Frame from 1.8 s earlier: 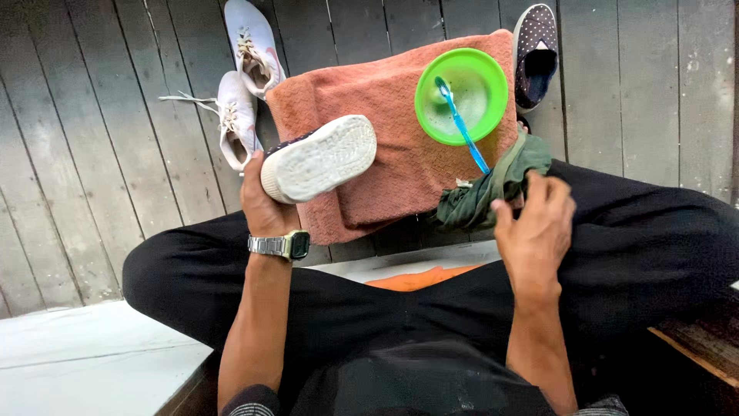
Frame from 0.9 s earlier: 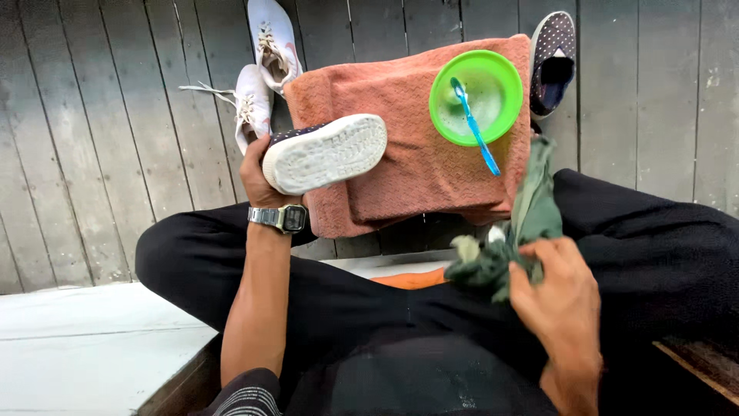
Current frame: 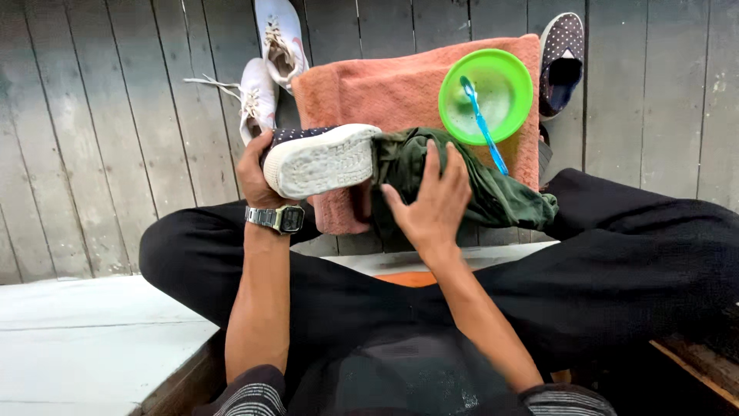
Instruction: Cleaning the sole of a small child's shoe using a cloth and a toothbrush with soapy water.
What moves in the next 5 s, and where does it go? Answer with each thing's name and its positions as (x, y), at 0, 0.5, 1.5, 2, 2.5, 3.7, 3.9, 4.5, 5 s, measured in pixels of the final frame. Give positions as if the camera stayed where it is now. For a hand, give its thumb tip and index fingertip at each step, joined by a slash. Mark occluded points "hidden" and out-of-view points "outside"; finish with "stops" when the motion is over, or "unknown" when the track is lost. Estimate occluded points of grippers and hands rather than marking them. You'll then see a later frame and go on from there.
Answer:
navy polka-dot child's shoe with white sole: (321, 161) (327, 164) (344, 167) (336, 168) (344, 165) (363, 164) (362, 162) (342, 153) (357, 158)
dark green cloth: (462, 185) (464, 184) (440, 186) (415, 181) (423, 191) (409, 187) (411, 184) (410, 176) (404, 193)
left hand: (278, 125)/(285, 129) (287, 128)/(293, 137) (315, 143)/(317, 134) (294, 135)/(302, 147) (318, 149)/(312, 132) (343, 132)/(348, 145) (340, 129)/(346, 138) (295, 118)/(307, 129) (325, 130)/(335, 139)
right hand: (388, 188)/(434, 143) (408, 164)/(417, 130) (393, 176)/(387, 166) (413, 160)/(417, 143) (393, 179)/(392, 180) (411, 186)/(396, 168) (401, 207)/(377, 181) (392, 193)/(376, 187) (374, 243)/(361, 209)

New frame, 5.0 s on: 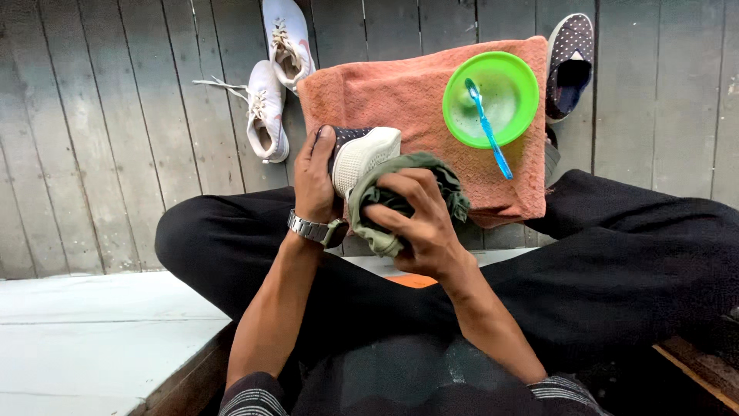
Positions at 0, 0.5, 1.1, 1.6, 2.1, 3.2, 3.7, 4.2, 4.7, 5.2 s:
navy polka-dot child's shoe with white sole: (361, 159) (340, 146) (367, 149) (361, 155) (361, 164) (368, 146) (366, 155) (343, 163) (344, 164) (340, 156)
dark green cloth: (406, 196) (419, 170) (415, 191) (395, 187) (427, 157) (399, 186) (394, 197) (424, 176) (401, 174) (424, 178)
left hand: (330, 131)/(340, 140) (288, 119)/(309, 116) (320, 135)/(337, 142) (341, 144)/(349, 146) (342, 149)/(346, 141) (358, 144)/(366, 154) (351, 142)/(354, 152) (295, 138)/(300, 149) (304, 144)/(314, 142) (296, 127)/(303, 132)
right hand: (375, 246)/(363, 212) (390, 186)/(390, 179) (394, 196)/(382, 182) (385, 199)/(382, 166) (436, 172)/(453, 143) (410, 225)/(394, 205) (416, 257)/(369, 241) (440, 161)/(456, 134) (401, 197)/(395, 180) (441, 190)/(449, 169)

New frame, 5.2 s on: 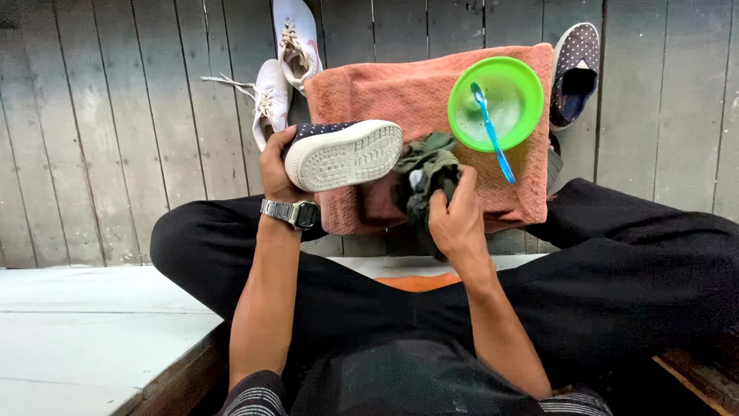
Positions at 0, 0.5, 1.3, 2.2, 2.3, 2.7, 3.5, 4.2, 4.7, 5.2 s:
navy polka-dot child's shoe with white sole: (342, 155) (342, 154) (346, 152) (347, 155) (347, 155) (345, 154) (346, 156) (367, 156) stops
dark green cloth: (425, 179) (427, 173) (501, 209) (500, 193) (501, 193) (509, 190) (506, 195) stops
blue toothbrush: (492, 131) (492, 131) (492, 131) (492, 131) (492, 131) (492, 131) (492, 131) (497, 117) (507, 129) (503, 128)
left hand: (300, 124)/(307, 130) (301, 123)/(309, 129) (309, 119)/(314, 122) (306, 128)/(311, 130) (309, 125)/(315, 127) (305, 124)/(312, 126) (313, 125)/(319, 131) (319, 131)/(332, 134) (316, 130)/(324, 137) (314, 134)/(324, 142)
right hand: (441, 192)/(449, 171) (430, 198)/(446, 173) (562, 190)/(583, 195) (522, 197)/(550, 168) (508, 204)/(539, 167) (451, 209)/(469, 200) (450, 228)/(443, 221) (510, 151)/(516, 140) (535, 157)/(523, 149) (530, 157)/(518, 150)

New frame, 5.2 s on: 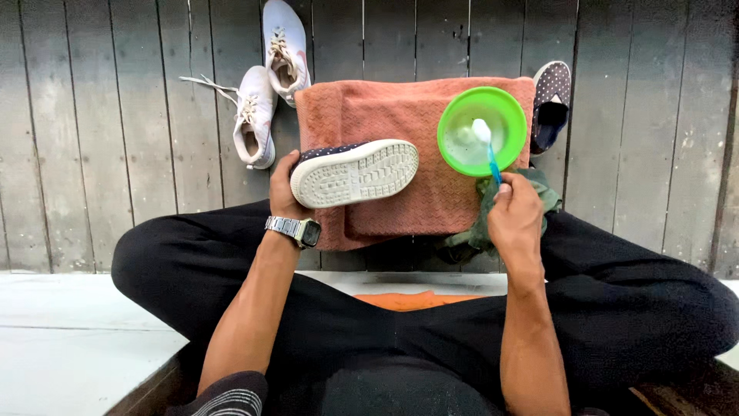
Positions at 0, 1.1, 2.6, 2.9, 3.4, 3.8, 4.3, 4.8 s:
blue toothbrush: (491, 155) (507, 151) (498, 147) (489, 150) (504, 147) (478, 171) (519, 157) (488, 172)
left hand: (304, 147)/(313, 155) (300, 152)/(310, 152) (298, 152)/(312, 154) (298, 152)/(311, 153) (298, 153)/(311, 153) (297, 153)/(311, 153) (331, 147)/(338, 164) (321, 163)/(333, 170)
right hand: (513, 184)/(502, 176) (515, 187)/(517, 178) (497, 174)/(511, 176) (489, 176)/(498, 178) (506, 175)/(517, 176) (486, 195)/(499, 193) (530, 192)/(530, 189) (508, 205)/(495, 209)

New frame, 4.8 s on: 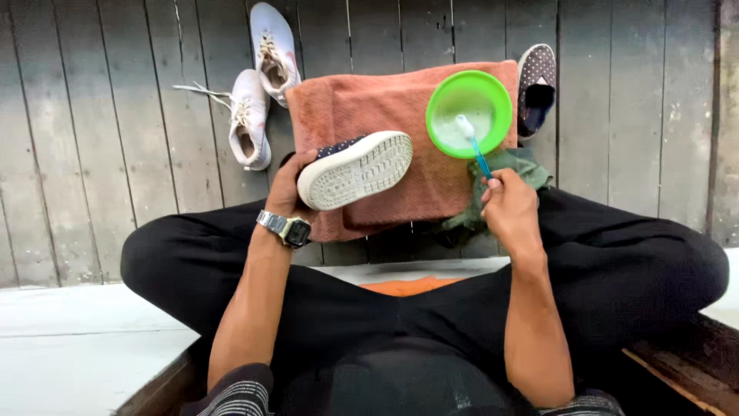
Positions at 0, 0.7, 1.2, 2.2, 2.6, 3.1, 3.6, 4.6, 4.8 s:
blue toothbrush: (477, 151) (470, 152) (375, 178) (408, 172) (404, 165) (408, 170) (488, 143) (483, 136) (471, 142)
left hand: (315, 153)/(327, 160) (308, 155)/(304, 150) (306, 159)/(304, 152) (312, 155)/(323, 157) stops
right hand: (499, 181)/(486, 187) (485, 179)/(463, 178) (396, 206)/(392, 206) (418, 200)/(422, 198) (414, 196)/(417, 194) (424, 199)/(420, 199) (494, 166)/(500, 164) (489, 151)/(490, 153) (477, 158)/(479, 161)

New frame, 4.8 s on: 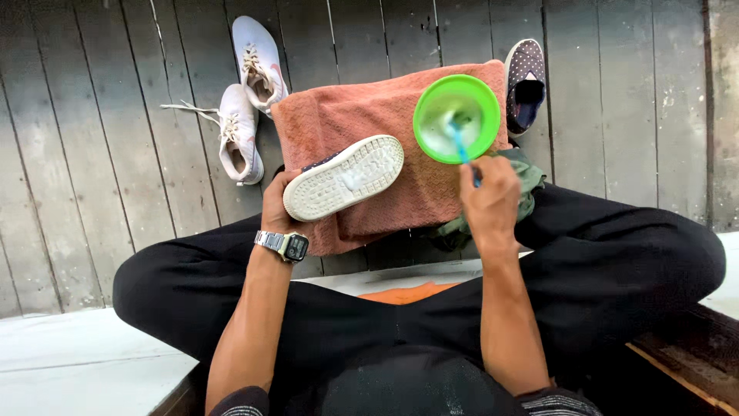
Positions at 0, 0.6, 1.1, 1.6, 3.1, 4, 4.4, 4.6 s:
blue toothbrush: (462, 149) (466, 146) (477, 140) (456, 154) (489, 138) (438, 166) (384, 181) (378, 194)
left hand: (302, 173)/(314, 173) (301, 173)/(313, 175) (301, 172)/(313, 174) (301, 173)/(315, 174) (304, 174)/(312, 172) (295, 173)/(293, 167) (293, 171)/(300, 167) (298, 174)/(306, 169)
right hand: (469, 165)/(470, 168) (470, 160)/(469, 164) (483, 154)/(487, 155) (465, 166)/(469, 170) (494, 163)/(497, 159) (456, 201)/(452, 188) (399, 210)/(398, 202) (394, 216)/(395, 206)

